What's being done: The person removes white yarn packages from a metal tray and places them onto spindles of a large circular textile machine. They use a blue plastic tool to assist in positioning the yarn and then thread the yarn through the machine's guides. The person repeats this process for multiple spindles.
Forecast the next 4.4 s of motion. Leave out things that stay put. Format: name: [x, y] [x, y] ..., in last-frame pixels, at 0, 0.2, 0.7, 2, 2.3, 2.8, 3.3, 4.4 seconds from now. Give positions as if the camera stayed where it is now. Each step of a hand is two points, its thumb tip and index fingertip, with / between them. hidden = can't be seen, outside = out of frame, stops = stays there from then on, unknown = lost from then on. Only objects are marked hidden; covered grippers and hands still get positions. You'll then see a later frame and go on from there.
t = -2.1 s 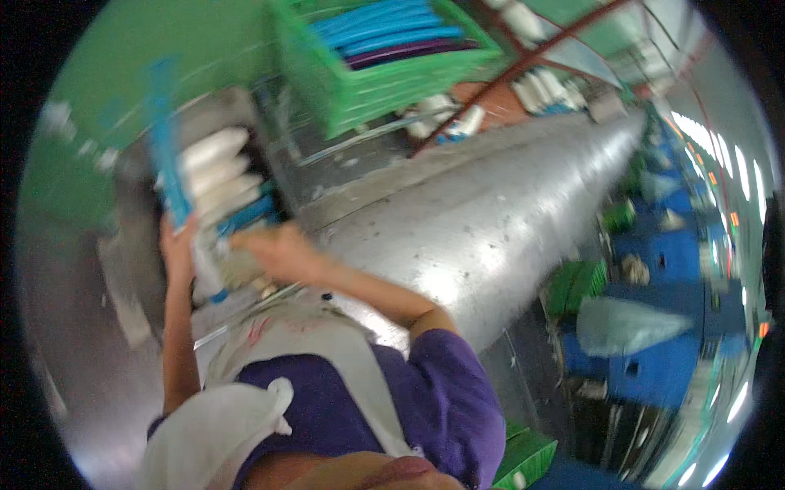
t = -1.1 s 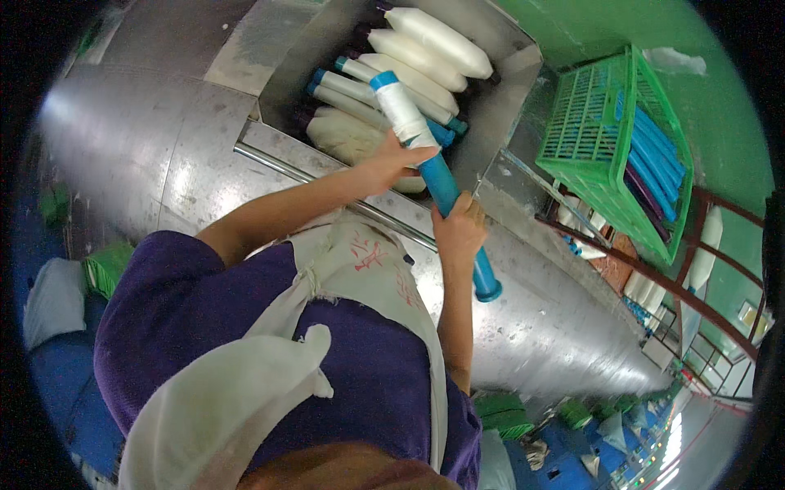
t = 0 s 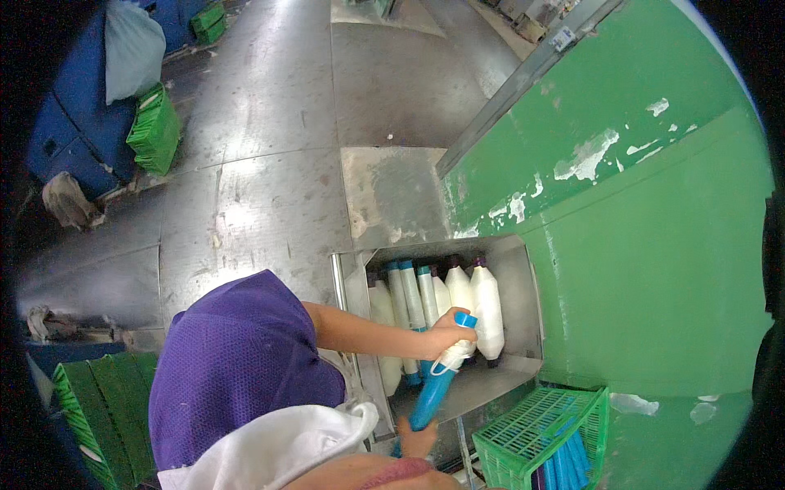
blue plastic bobbin tube: [438, 381] [434, 385] [444, 380] [383, 401] [381, 399] [388, 388] [387, 381] outside
left hand: [479, 337]/[469, 313] [484, 340]/[477, 315] [488, 343]/[486, 315] [477, 334]/[474, 304] [475, 331]/[475, 299] [475, 329]/[479, 293] [480, 309]/[477, 300] [411, 332]/[423, 324]
right hand: [403, 421]/[417, 421] [397, 423]/[394, 417] [390, 421]/[408, 419] [385, 433]/[379, 418] [391, 429]/[383, 412] [380, 411]/[395, 408] [382, 404]/[388, 403] [446, 453]/[459, 447]

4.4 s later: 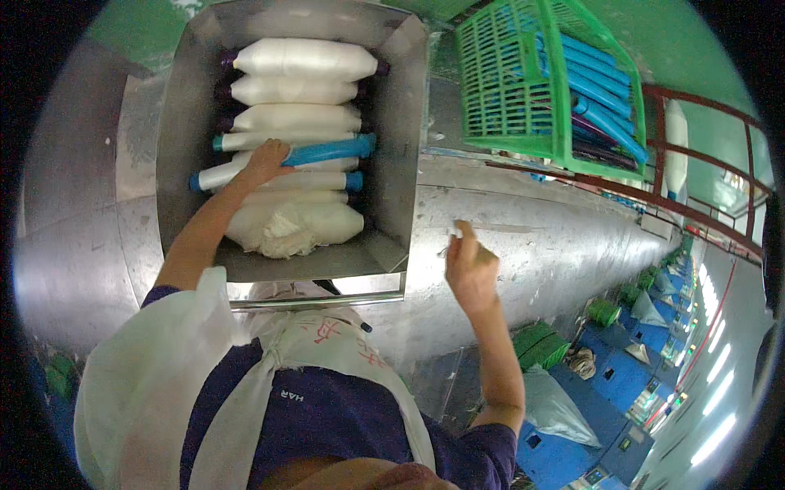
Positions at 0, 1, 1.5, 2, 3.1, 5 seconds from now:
blue plastic bobbin tube: [285, 158] [298, 289] [187, 200] [420, 269] [341, 264] [586, 138]
left hand: [294, 169]/[290, 149] [316, 271]/[310, 255] [221, 192]/[210, 173] [348, 257]/[362, 224] [290, 158]/[259, 138] [248, 236]/[248, 230]
right hand: [457, 240]/[459, 223] [347, 321]/[337, 311] [361, 314]/[348, 302] [434, 269]/[437, 256] [359, 285]/[374, 262] unknown

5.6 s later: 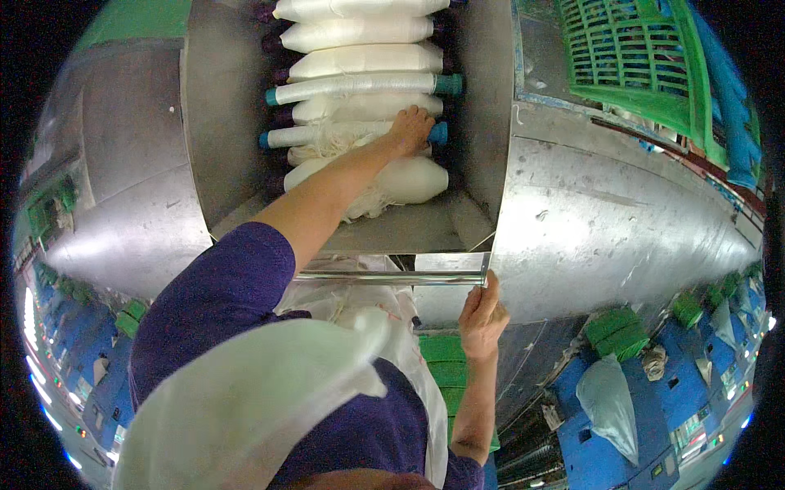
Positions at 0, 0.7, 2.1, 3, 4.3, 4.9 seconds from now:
blue plastic bobbin tube: [353, 132] [217, 143] [322, 211] [526, 224] [432, 183] [439, 205]
right hand: [481, 288]/[491, 271] [483, 264]/[488, 253] [416, 314]/[407, 304] [537, 235]/[546, 231] [443, 238]/[469, 223] [449, 248]/[464, 234]

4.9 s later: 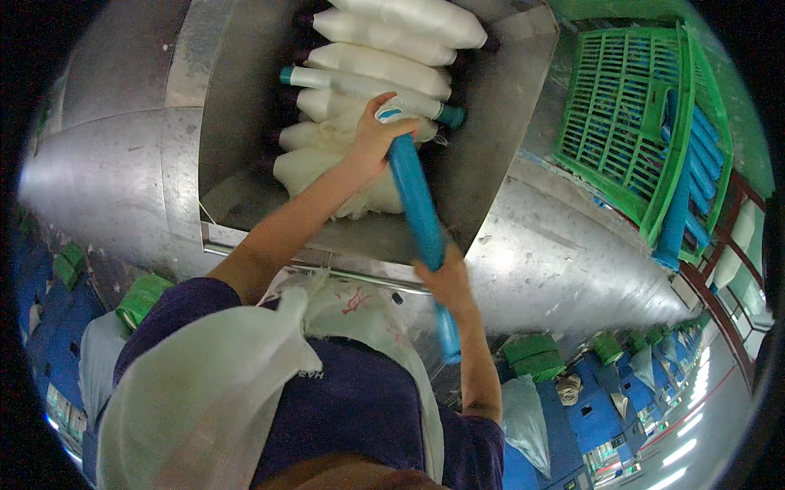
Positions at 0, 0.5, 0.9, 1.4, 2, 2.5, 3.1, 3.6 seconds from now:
blue plastic bobbin tube: [673, 208] [673, 208] [681, 191] hidden hidden hidden hidden hidden
blue plastic bobbin tube: [424, 227] [645, 196] [713, 171] hidden hidden hidden hidden hidden
teal plastic bobbin tube: [370, 91] [370, 91] [370, 96] [376, 23] [429, 192] [457, 236] [368, 259] [454, 203]
left hand: [414, 120]/[395, 98] [375, 143]/[386, 118] [391, 116]/[404, 95] [432, 32]/outside [452, 18]/outside [538, 163]/[549, 107] [395, 267]/[384, 228] [412, 255]/[405, 184]
right hand: [422, 263]/[436, 253] [625, 299]/[648, 289] [661, 226]/[682, 234] [676, 207]/[693, 196] [467, 254]/[463, 208] [552, 196]/[557, 146] [419, 301]/[413, 288] [466, 324]/[451, 324]

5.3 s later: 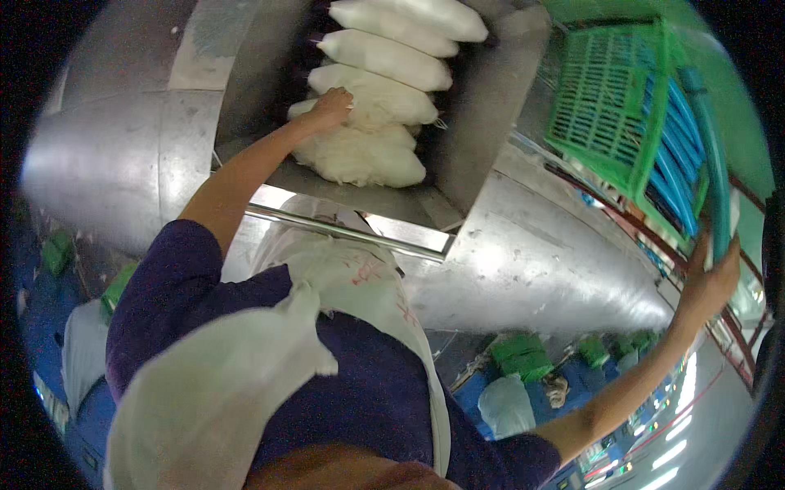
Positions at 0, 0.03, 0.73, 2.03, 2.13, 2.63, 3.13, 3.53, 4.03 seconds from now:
wad of white waste yarn: [353, 149] [353, 149] [352, 141] [352, 136] [355, 137] [367, 121] [527, 185] [541, 175] [512, 173]
left hand: [346, 112]/[347, 101] [343, 112]/[344, 99] [366, 125]/[371, 120] [332, 174]/[346, 173] [331, 176]/[348, 172] [374, 127]/[367, 124] [471, 118]/[459, 61] [406, 143]/[410, 125] [400, 99]/[397, 95]
right hand: [686, 235]/[711, 233] [699, 242]/[723, 240] [409, 326]/[406, 321] [413, 109]/[429, 113] [405, 118]/[417, 116] [372, 138]/[368, 127] [477, 84]/[450, 70] [547, 163]/[518, 148] [502, 140]/[480, 132]

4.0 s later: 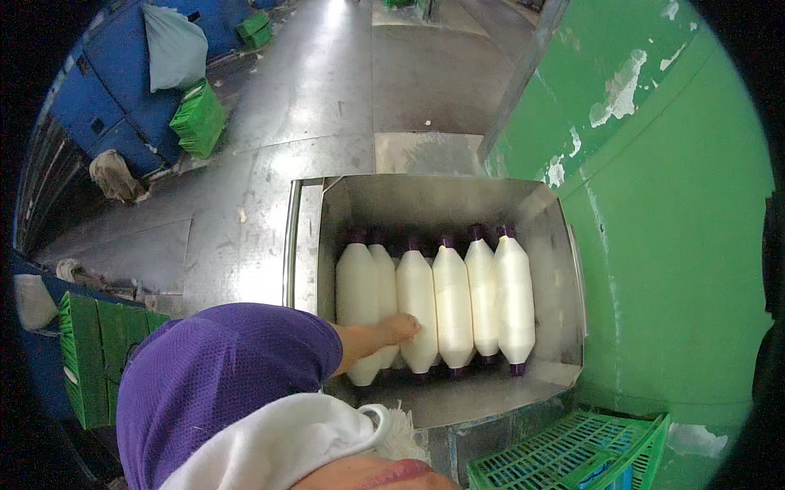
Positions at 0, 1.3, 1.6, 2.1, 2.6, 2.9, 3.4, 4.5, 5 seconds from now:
wad of white waste yarn: [399, 435] [129, 288] [83, 282] [62, 306] [65, 330] hidden hidden hidden hidden
left hand: [407, 332]/[410, 328] [137, 293]/[128, 264] [77, 300]/[85, 287] [45, 335]/[40, 345] [41, 336]/[43, 338] unknown
right hand: [422, 425]/[417, 407] [104, 259]/[119, 253] [71, 277]/[81, 279] [49, 294]/[55, 306] [56, 326]/[58, 333] unknown

